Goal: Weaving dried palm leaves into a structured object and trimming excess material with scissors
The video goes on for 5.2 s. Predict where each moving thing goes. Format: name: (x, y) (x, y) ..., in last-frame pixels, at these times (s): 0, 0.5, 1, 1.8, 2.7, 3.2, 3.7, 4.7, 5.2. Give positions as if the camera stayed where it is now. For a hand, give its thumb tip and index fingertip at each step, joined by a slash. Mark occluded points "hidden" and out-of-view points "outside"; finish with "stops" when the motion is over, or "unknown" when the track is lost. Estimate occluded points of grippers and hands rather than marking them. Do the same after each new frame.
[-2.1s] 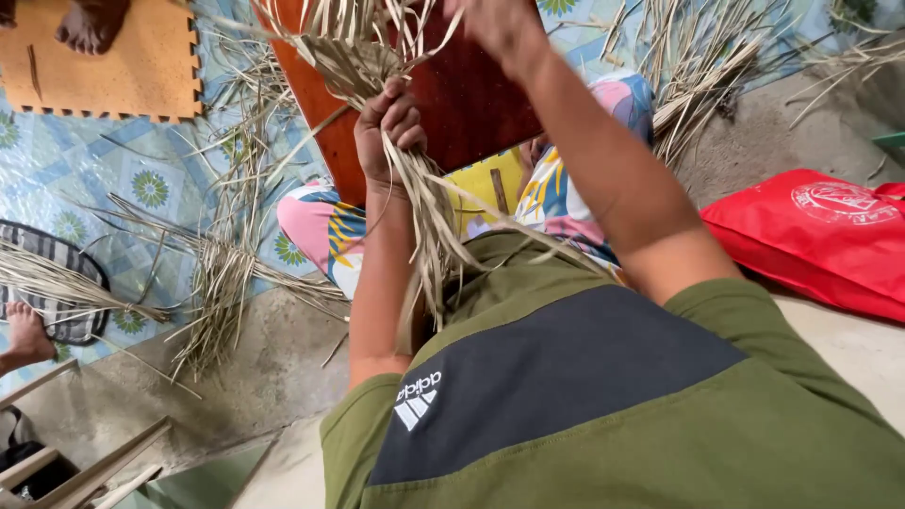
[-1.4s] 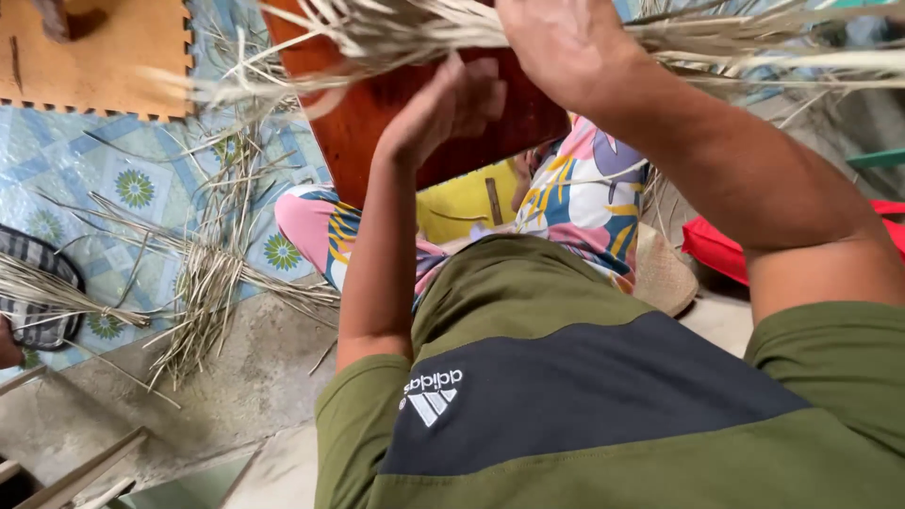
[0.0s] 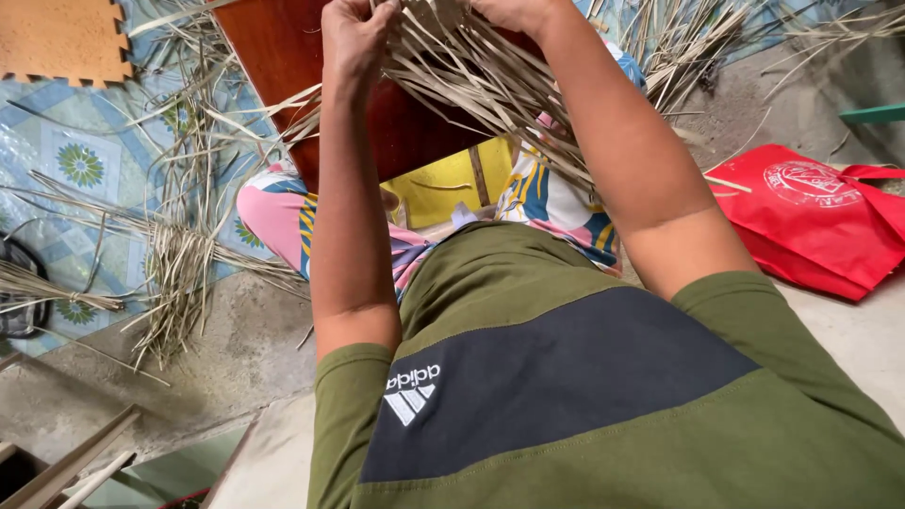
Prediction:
left hand: (397, 0)/(400, 18) outside/(399, 3) outside/(398, 10) outside outside (434, 1)/outside outside outside (451, 2)/(451, 1)

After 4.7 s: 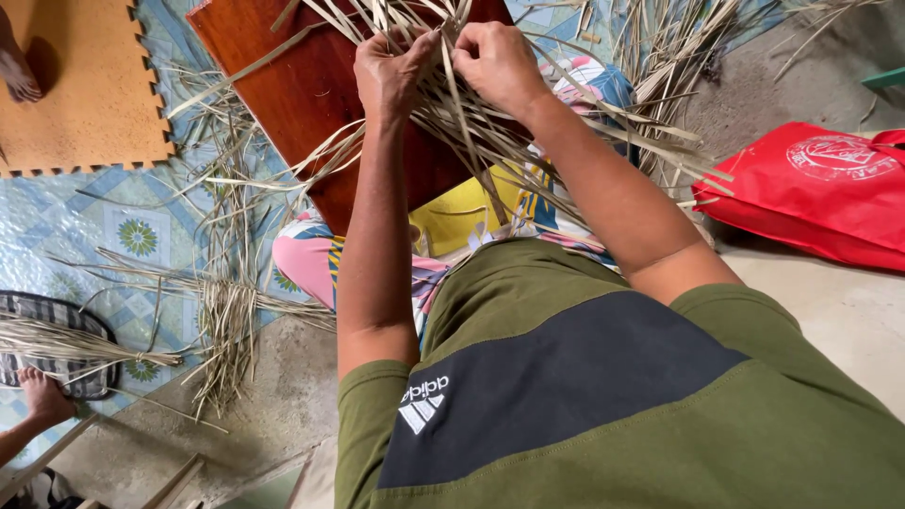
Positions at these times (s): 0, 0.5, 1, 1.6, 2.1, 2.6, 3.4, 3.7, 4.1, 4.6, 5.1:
left hand: (434, 32)/(430, 37) (433, 47)/(433, 46) (412, 41)/(406, 49) (425, 36)/(421, 37) (429, 43)/(422, 37) (406, 56)/(392, 56) (433, 47)/(427, 48) (433, 46)/(425, 48) (403, 44)/(389, 38) (394, 33)/(389, 34) (384, 27)/(329, 23)

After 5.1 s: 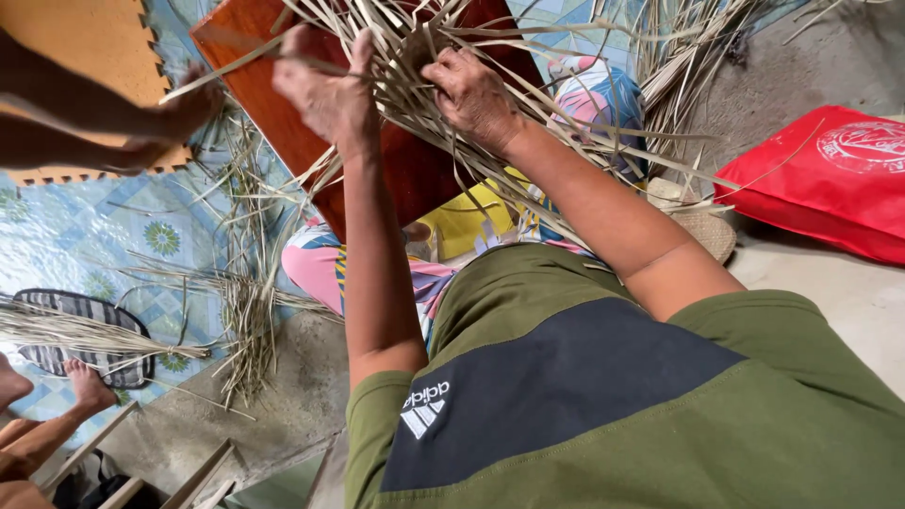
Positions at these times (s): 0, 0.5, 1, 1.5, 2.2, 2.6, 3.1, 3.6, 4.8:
partly woven palm leaf bundle: (407, 73) (428, 74) (436, 80) (430, 84) (419, 82) (420, 93) (408, 72) (409, 103) (395, 107)
left hand: (366, 30)/(311, 28) (432, 10)/(404, 23) (431, 17)/(406, 30) (405, 9)/(396, 34) (379, 20)/(374, 36) (231, 9)/(233, 26) (337, 150)/(335, 139) (377, 148)/(374, 150) (293, 121)/(357, 89)
right hand: (439, 91)/(424, 71) (487, 126)/(467, 119) (652, 43)/(683, 27) (426, 162)/(458, 97) (451, 150)/(467, 71) (472, 133)/(479, 116) (488, 92)/(479, 83) (487, 111)/(484, 101) (484, 107)/(464, 86)

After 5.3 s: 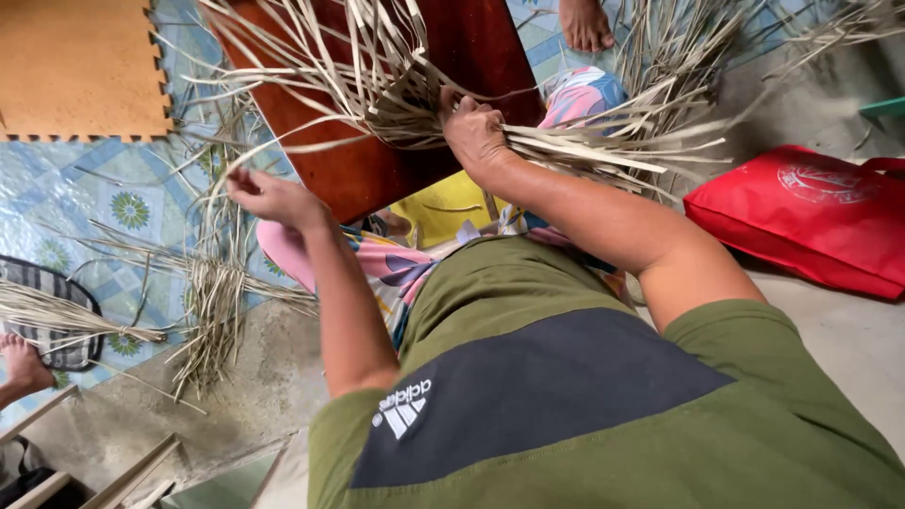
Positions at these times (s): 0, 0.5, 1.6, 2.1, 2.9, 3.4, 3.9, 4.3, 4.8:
partly woven palm leaf bundle: (404, 99) (406, 101) (395, 96) (399, 98) (390, 89) (389, 87) (396, 89) (399, 96) (388, 90)
left hand: (254, 173)/(237, 167) (388, 48)/(362, 62) (382, 62)/(380, 62) (372, 50)/(372, 45) (383, 39)/(377, 42) (368, 38)/(365, 44) (370, 35)/(367, 38) (358, 35)/(356, 43) (224, 53)/(212, 60)
right hand: (467, 118)/(454, 94) (425, 158)/(453, 94) (350, 1)/(356, 2) (355, 12)/(371, 12) (396, 70)/(385, 62) (634, 53)/(681, 23) (398, 72)/(409, 25) (406, 197)/(416, 109) (487, 121)/(478, 105)

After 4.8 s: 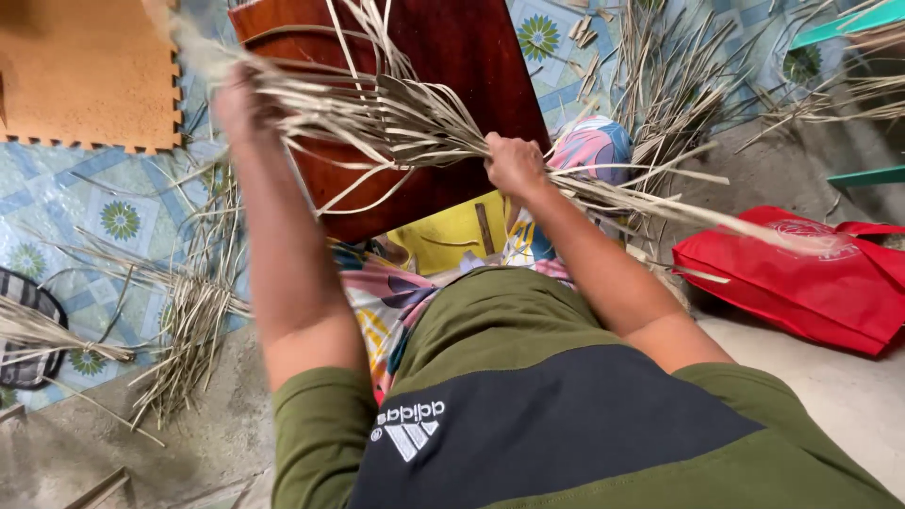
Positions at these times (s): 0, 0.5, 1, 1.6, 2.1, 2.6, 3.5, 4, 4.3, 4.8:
partly woven palm leaf bundle: (413, 120) (302, 12) (317, 108) (441, 304) (456, 87) (314, 185) (486, 120) outside outside outside
red-brown wooden stool: (396, 92) (396, 92) (396, 92) (396, 92) (396, 92) (396, 92) (396, 92) (396, 92) (396, 92) (398, 67)
left hand: (264, 71)/(251, 77) (358, 159)/(429, 125) (265, 38)/outside (370, 416)/(372, 276) (317, 331)/(328, 305) outside (342, 225)/(392, 218) (130, 14)/(136, 24) outside outside
right hand: (502, 158)/(494, 142) (405, 89)/(409, 95) (464, 191)/(466, 199) (624, 236)/(596, 243) outside outside outside outside outside outside

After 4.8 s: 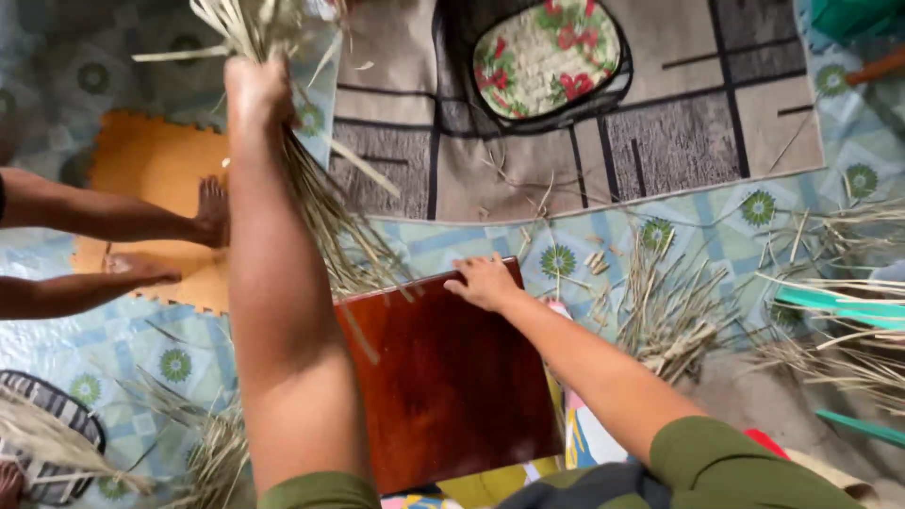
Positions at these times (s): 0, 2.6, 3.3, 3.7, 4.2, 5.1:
woven palm piece with black clip: hidden hidden (326, 298) (389, 453) outside outside
right hand: (445, 280)/(453, 257) (451, 273)/(471, 265) (463, 280)/(474, 279) outside outside outside

